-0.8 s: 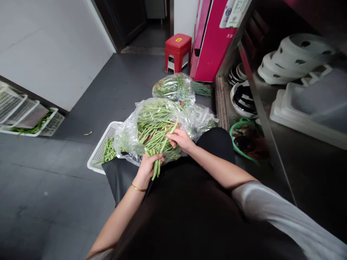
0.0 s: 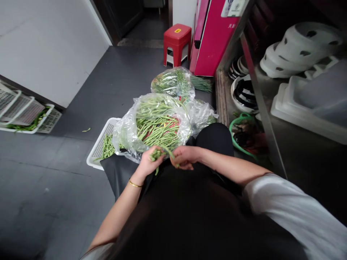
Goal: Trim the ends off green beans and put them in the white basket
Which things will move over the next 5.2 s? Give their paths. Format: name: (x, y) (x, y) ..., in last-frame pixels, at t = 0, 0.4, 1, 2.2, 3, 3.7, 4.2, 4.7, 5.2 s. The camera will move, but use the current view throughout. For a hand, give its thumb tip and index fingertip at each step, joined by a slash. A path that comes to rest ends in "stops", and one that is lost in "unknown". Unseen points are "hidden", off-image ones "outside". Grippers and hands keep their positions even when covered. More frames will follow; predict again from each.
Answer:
long green bean: hidden hidden hidden hidden hidden (162, 147) (163, 143) (163, 150) (170, 151)
left hand: (165, 158)/(161, 154) (165, 149)/(158, 146) (167, 156)/(161, 151) (77, 147)/(83, 145) (165, 142)/(168, 145) (160, 146)/(158, 146) (164, 147)/(166, 147) (163, 148)/(164, 149) (166, 154)/(166, 159)
right hand: (169, 166)/(174, 168) (162, 159)/(167, 161) (164, 153)/(169, 156) (169, 132)/(167, 128) (167, 130)/(167, 129) (167, 148)/(167, 151) (168, 138)/(169, 141) (160, 152)/(161, 152) (170, 150)/(171, 152)

